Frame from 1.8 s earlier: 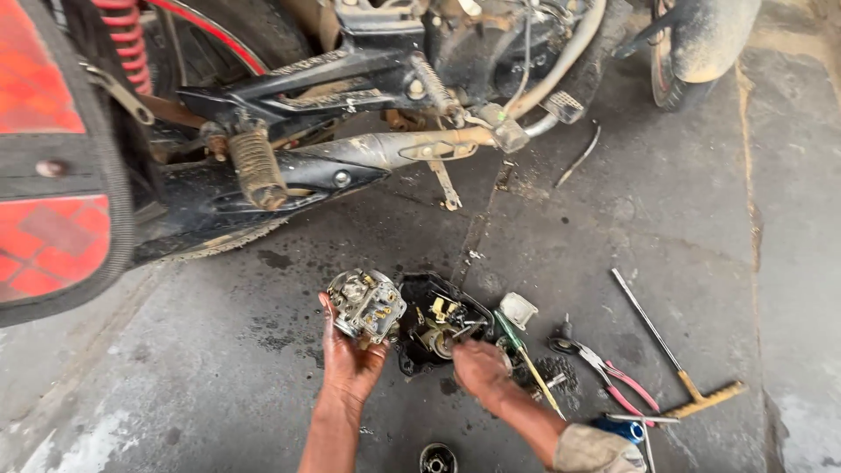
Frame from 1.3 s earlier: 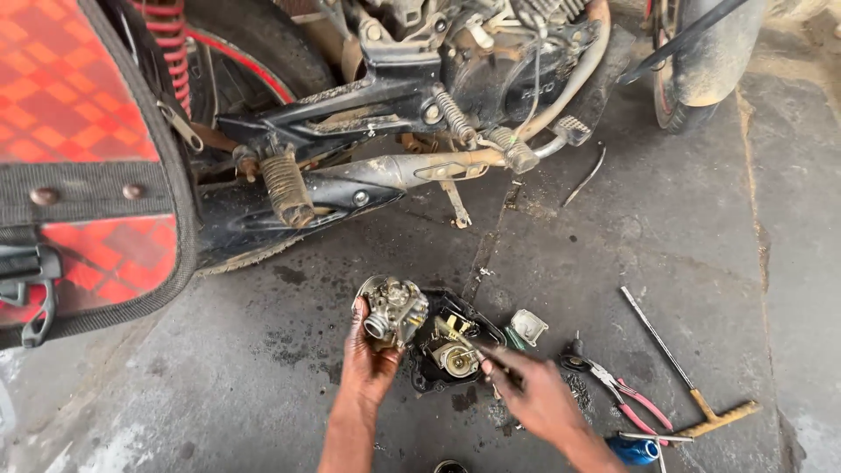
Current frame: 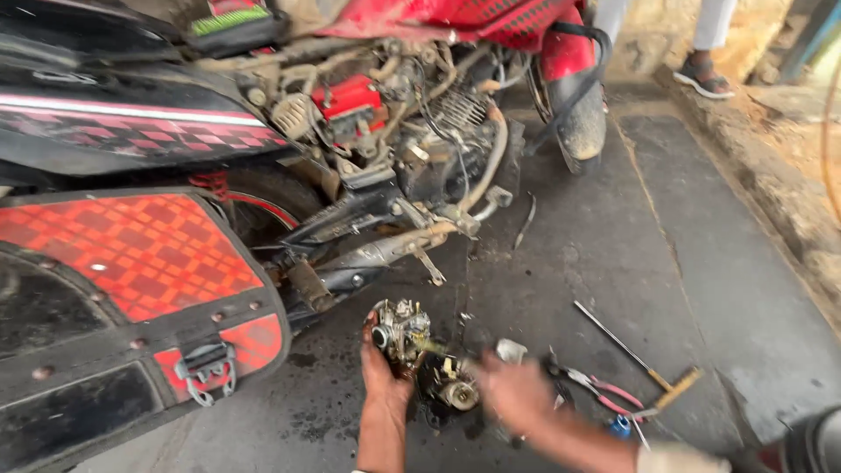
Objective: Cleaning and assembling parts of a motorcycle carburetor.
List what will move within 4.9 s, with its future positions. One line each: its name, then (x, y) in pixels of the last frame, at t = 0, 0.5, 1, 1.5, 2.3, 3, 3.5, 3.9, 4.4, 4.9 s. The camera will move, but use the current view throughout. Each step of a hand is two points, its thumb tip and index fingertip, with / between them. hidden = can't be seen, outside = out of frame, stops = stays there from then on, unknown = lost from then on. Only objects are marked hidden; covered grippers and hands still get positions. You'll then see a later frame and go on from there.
metal carburetor body: (399, 332) (411, 337) (410, 344) (414, 346) (407, 352) (399, 348) (413, 354) (372, 350) (373, 356) (384, 347)
yellow-green toothbrush: (453, 356) (462, 361) (451, 378) (455, 377) (462, 381) (446, 374) (449, 407) (494, 370) (478, 365) (460, 358)
left hand: (369, 319)/(390, 311) (376, 320)/(394, 315) (382, 328)/(401, 323) (381, 329)/(398, 333) (377, 333)/(394, 328) (365, 341)/(390, 330) (380, 339)/(398, 332) (348, 346)/(361, 343) (335, 361)/(363, 353) (352, 336)/(381, 328)
right hand: (475, 379)/(465, 379) (476, 370)/(466, 351) (473, 394)/(456, 366) (469, 387)/(459, 372) (486, 410)/(475, 395) (463, 396)/(456, 378) (474, 421)/(472, 405) (509, 400)/(507, 390) (475, 403)/(471, 400) (478, 364)/(489, 365)

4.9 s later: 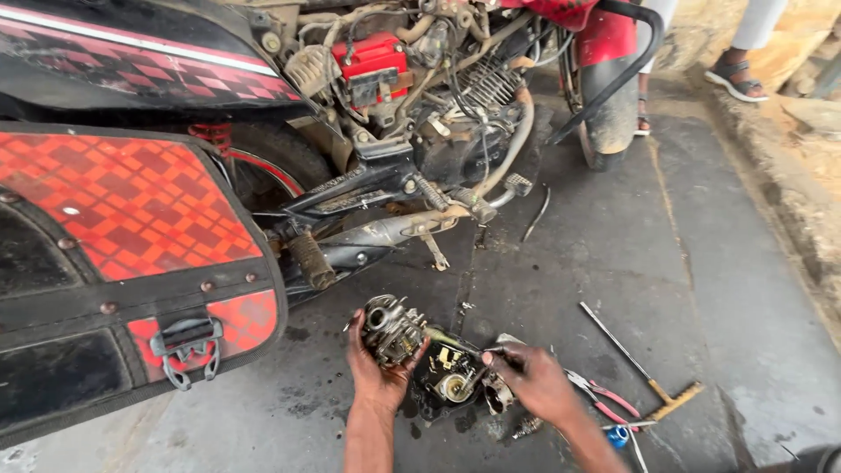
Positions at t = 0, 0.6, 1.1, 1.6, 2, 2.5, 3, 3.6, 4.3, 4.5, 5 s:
metal carburetor body: (392, 330) (448, 368) (416, 351) (409, 345) (415, 329) (389, 331) (403, 349) (415, 327) (435, 333) (431, 331) (394, 343)
yellow-green toothbrush: (468, 349) (510, 371) (475, 370) (464, 381) (455, 378) (486, 389) (471, 387) (472, 396) (483, 398) (488, 368) (481, 364)
left hand: (360, 314)/(390, 309) (418, 341)/(447, 341) (377, 347)/(412, 332) (375, 350)/(399, 331) (379, 338)/(410, 322) (367, 335)/(381, 324) (359, 341)/(392, 328) (424, 337)/(402, 309) (435, 351)/(416, 318) (446, 340)/(417, 312) (351, 334)/(385, 323)
right hand: (487, 358)/(497, 359) (514, 385)/(514, 369) (491, 384)/(493, 367) (471, 393)/(479, 396) (476, 404)/(474, 403) (491, 392)/(499, 396) (480, 403)/(473, 391) (493, 419)/(483, 397) (474, 421)/(471, 402) (465, 430)/(461, 413) (487, 368)/(487, 371)

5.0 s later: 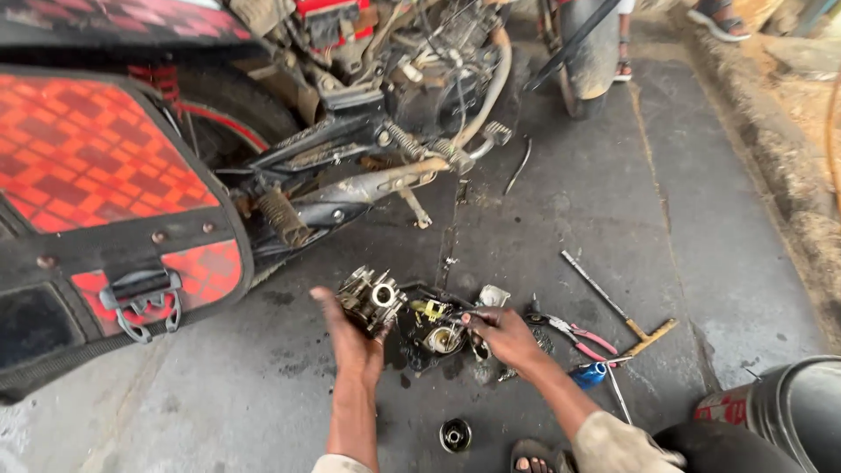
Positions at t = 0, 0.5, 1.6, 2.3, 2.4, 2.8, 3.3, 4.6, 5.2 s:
metal carburetor body: (371, 301) (372, 307) (400, 309) (411, 302) (406, 306) (414, 307) (404, 307) (378, 317) (412, 356)
yellow-green toothbrush: (460, 318) (459, 333) (465, 313) (455, 309) (467, 310) (458, 309) (447, 307) (433, 302) (481, 306)
left hand: (326, 293)/(361, 282) (332, 290)/(367, 287) (361, 287)/(397, 277) (370, 297)/(406, 280) (365, 302)/(402, 279) (376, 301)/(412, 287) (358, 302)/(395, 284) (323, 316)/(362, 288) (388, 304)/(420, 320)
right hand: (465, 321)/(466, 324) (462, 339)/(469, 340) (468, 334)/(464, 314) (483, 334)/(474, 307) (492, 333)/(483, 304) (483, 325)/(482, 305) (476, 315)/(476, 302) (478, 335)/(452, 310) (508, 315)/(488, 294)

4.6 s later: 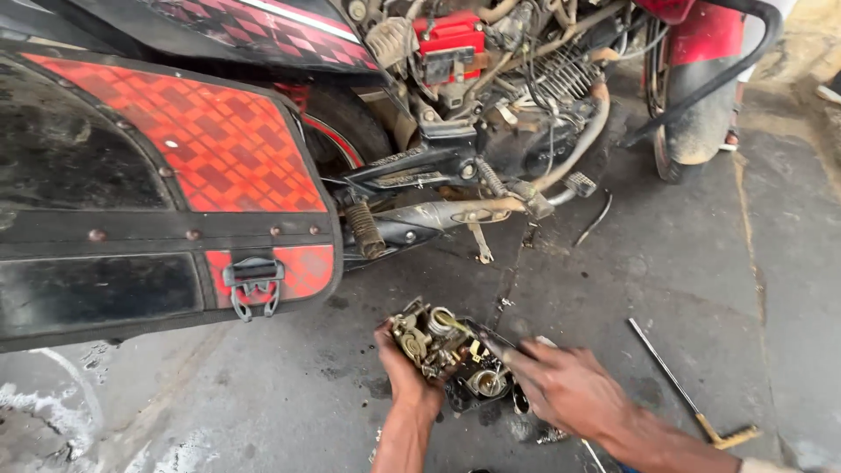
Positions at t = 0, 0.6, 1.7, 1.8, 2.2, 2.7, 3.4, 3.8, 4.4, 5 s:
metal carburetor body: (427, 339) (453, 386) (412, 383) (407, 398) (420, 407) (450, 390) (432, 380) (426, 380) (442, 359) (430, 383)
yellow-green toothbrush: (484, 338) (534, 354) (497, 372) (489, 378) (491, 375) (504, 371) (535, 353) (486, 372) (497, 373) (509, 386)
left hand: (377, 326)/(418, 308) (441, 329)/(467, 352) (384, 355)/(405, 361) (381, 363)/(407, 365) (400, 365)/(440, 368) (422, 348)/(453, 368) (405, 343)/(424, 351) (393, 345)/(429, 354) (423, 333)/(436, 334) (416, 356)/(426, 362)
right hand: (524, 383)/(501, 350) (560, 369)/(542, 343) (515, 379)/(490, 367) (514, 386)/(493, 379) (506, 379)/(500, 373) (550, 401)/(517, 373) (553, 374)/(532, 356) (504, 385)/(493, 381) (521, 395)/(511, 373) (658, 455)/(676, 440)

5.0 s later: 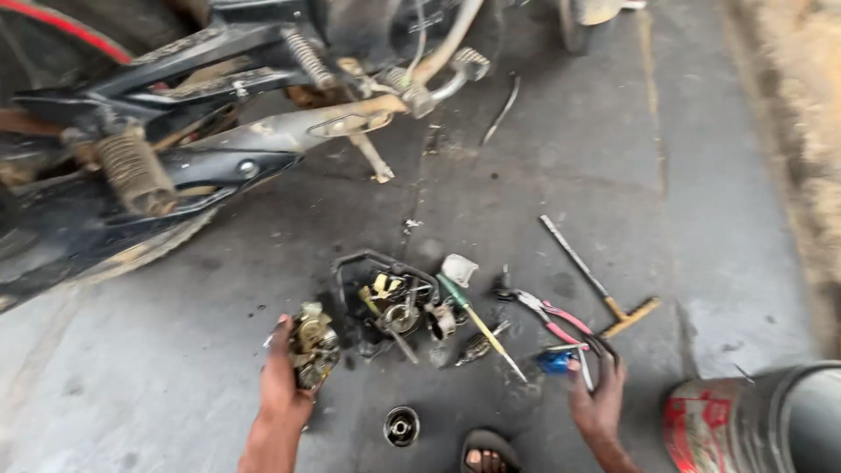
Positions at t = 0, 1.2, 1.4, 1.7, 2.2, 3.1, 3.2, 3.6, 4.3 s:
metal carburetor body: (311, 346) (359, 298) (373, 303) (355, 300) (346, 311) (386, 303) (382, 300) (349, 314) (301, 311)
small blue plastic bottle: (559, 361) (397, 290) (410, 286) (423, 281) (411, 280) (435, 296) (447, 289) (547, 343) (544, 363)
left hand: (285, 321)/(305, 321) (381, 279)/(346, 288) (378, 280)/(349, 293) (322, 286)/(356, 281) (323, 306)/(364, 297) (407, 317)/(365, 280) (395, 308)/(357, 282) (309, 308)/(336, 299) (256, 308)/(299, 294)
right hand: (567, 364)/(585, 344) (390, 304)/(419, 290) (403, 300)/(436, 292) (412, 289)/(449, 292) (402, 301)/(439, 293) (424, 307)/(451, 295) (436, 295)/(449, 287) (537, 331)/(536, 319) (413, 352)/(419, 320)

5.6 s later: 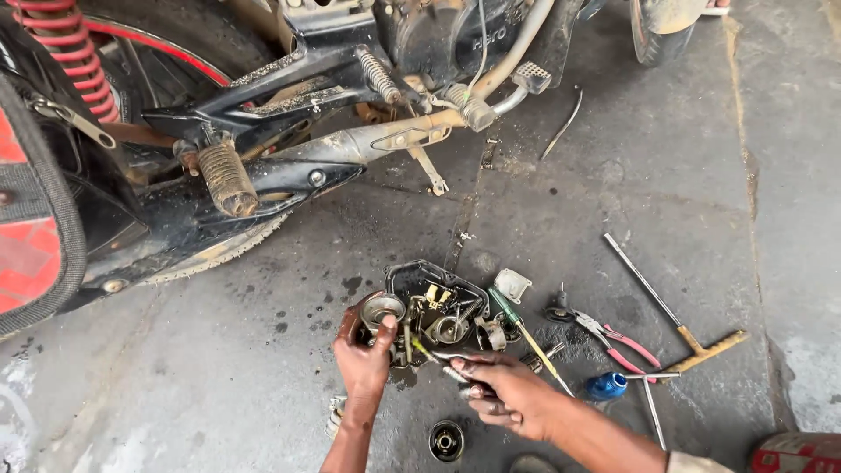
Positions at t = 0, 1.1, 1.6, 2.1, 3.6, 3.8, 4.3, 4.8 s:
metal carburetor body: (384, 325) (376, 325) (386, 329) (383, 334) (361, 324) (363, 320) (385, 331) (396, 339)
yellow-green toothbrush: (444, 367) (423, 349) (434, 357) (433, 370) (419, 348) (419, 337) (430, 314) (458, 325)
left hand: (392, 314)/(374, 301) (386, 311)/(358, 318) (387, 309)/(361, 324) (392, 310)/(365, 320) (351, 313)/(346, 316) (360, 308)/(353, 311) (374, 316)/(369, 316) (376, 354)/(379, 335)
right hand: (458, 385)/(447, 379) (463, 399)/(439, 366) (459, 398)/(439, 369) (465, 407)/(440, 367) (445, 379)/(430, 352) (436, 360)/(426, 332) (449, 327)/(448, 309) (471, 342)/(465, 337)

